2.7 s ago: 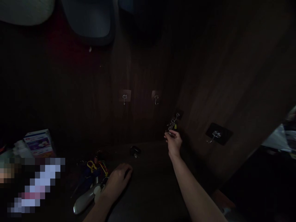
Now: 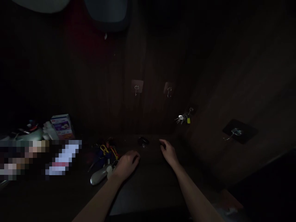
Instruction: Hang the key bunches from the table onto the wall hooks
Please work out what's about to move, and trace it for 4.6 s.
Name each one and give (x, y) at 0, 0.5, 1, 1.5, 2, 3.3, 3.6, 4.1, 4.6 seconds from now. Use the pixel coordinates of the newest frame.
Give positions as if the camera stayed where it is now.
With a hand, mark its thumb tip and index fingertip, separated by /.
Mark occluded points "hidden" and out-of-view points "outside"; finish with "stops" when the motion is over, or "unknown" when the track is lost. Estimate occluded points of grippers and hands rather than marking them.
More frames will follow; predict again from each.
black car key fob bunch: (144, 142) (143, 142) (144, 144) (142, 149) (143, 155) (139, 157) (140, 159) (145, 161) (143, 162)
left hand: (138, 158)/(140, 159) (138, 161)/(141, 161) (138, 160)/(141, 161) (136, 157)/(139, 157) (135, 157)/(138, 156) (135, 150)/(136, 153) stops
right hand: (162, 146)/(158, 140) (147, 149)/(144, 141) (147, 150)/(145, 149) (147, 150)/(147, 155) (148, 152)/(143, 151) (142, 154)/(138, 150) (142, 154)/(141, 155) (142, 153)/(140, 155) (140, 156)/(138, 156)

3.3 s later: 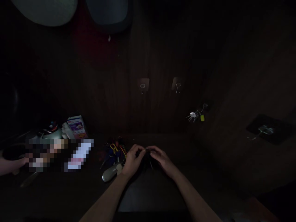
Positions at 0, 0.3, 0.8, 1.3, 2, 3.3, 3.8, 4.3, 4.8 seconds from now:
black car key fob bunch: (148, 157) (148, 159) (153, 161) (151, 162) (211, 151) (239, 150) stops
silver fob keychain with white tags: (111, 173) (111, 173) (111, 173) (111, 173) (111, 173) (111, 173) (106, 173) (129, 173) (141, 162)
left hand: (144, 150)/(145, 153) (145, 151)/(146, 154) (144, 153)/(146, 154) (143, 151)/(146, 153) (148, 157)/(149, 160) (148, 157)/(150, 160) (141, 165)/(144, 165) (130, 179)/(138, 172) (141, 161)/(149, 154)
right hand: (150, 153)/(147, 150) (151, 154)/(150, 155) (151, 153)/(149, 155) (149, 156)/(147, 156) (214, 145)/(212, 143) (165, 150)/(165, 149) (153, 155)/(153, 156) (151, 156)/(150, 156) (148, 160)/(145, 156)

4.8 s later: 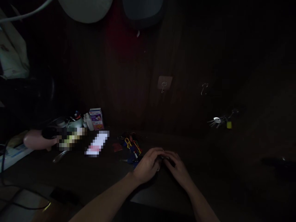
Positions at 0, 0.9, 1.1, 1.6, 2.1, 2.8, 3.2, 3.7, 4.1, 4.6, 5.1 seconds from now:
blue key with yellow carabiner: (128, 144) (128, 144) (128, 144) hidden hidden (134, 143) (137, 145) (159, 140) (184, 131) (209, 110) (204, 100)
key bunch with red and yellow cord: (136, 144) (136, 144) (136, 144) (138, 147) (147, 155) (146, 155) (147, 155) stops
left hand: (157, 160)/(166, 153) (135, 155)/(134, 160) (128, 149)/(126, 152) (133, 144)/(137, 143) (138, 147)/(142, 138) (133, 138)/(129, 137) (134, 140)/(132, 139) (133, 140)/(134, 142) (137, 142)/(137, 144) stops
right hand: (163, 159)/(160, 155) (166, 157)/(162, 154) (166, 157)/(162, 153) (166, 157)/(162, 154) (166, 157)/(163, 154) (148, 150)/(144, 146) (138, 144)/(137, 146) (161, 136)/(162, 138) (187, 129)/(188, 131) (213, 107)/(215, 111) (205, 95)/(208, 98)

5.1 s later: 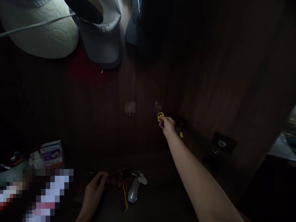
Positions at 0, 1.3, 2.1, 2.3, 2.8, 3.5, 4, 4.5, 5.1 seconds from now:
left hand: (109, 174)/(109, 178) (109, 175)/(108, 179) (106, 174)/(107, 177) (102, 172)/(103, 174) (99, 174)/(103, 170) (108, 175)/(111, 172) (103, 174)/(105, 170) (118, 180)/(120, 177) (116, 178)/(121, 175)
right hand: (160, 115)/(163, 117) (158, 135)/(163, 130) (161, 143)/(160, 141) (151, 152)/(151, 150) (132, 175)/(129, 176) (131, 177)/(129, 179) (133, 174)/(129, 174) (121, 180)/(120, 179) (126, 176)/(124, 175)

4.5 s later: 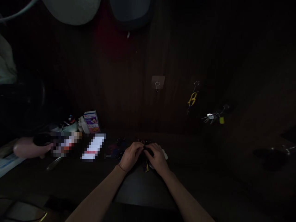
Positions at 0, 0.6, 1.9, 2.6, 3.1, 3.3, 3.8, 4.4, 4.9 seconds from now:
left hand: (142, 149)/(144, 147) (140, 147)/(144, 146) (134, 143)/(138, 141) (142, 151)/(143, 150) (146, 157)/(146, 148) (145, 154)/(144, 147) (140, 148)/(142, 145) (142, 151)/(142, 148) (141, 150)/(141, 148)
right hand: (145, 150)/(144, 149) (149, 148)/(147, 147) (149, 149)/(147, 146) (144, 153)/(143, 155) (150, 148)/(150, 149) (148, 149)/(147, 151) (147, 151)/(147, 153) (145, 152)/(145, 146) (144, 153)/(142, 152)

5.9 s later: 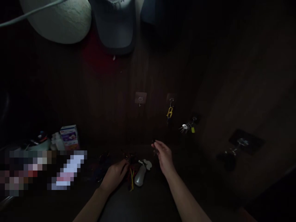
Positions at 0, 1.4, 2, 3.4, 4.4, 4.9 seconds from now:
key bunch with red and yellow cord: (132, 172) (132, 172) (132, 172) (129, 172) (130, 167) (131, 162)
small dark key bunch: (155, 150) (169, 118) (167, 121) stops
left hand: (127, 165)/(130, 168) (126, 164)/(130, 167) (126, 164)/(129, 165) (122, 163)/(123, 163) (129, 170)/(129, 165) (125, 166)/(127, 158)
right hand: (155, 143)/(155, 142) (170, 113)/(169, 115) (172, 122)/(173, 119) (135, 170)/(133, 171) (135, 170)/(132, 158) (135, 160)/(134, 154)

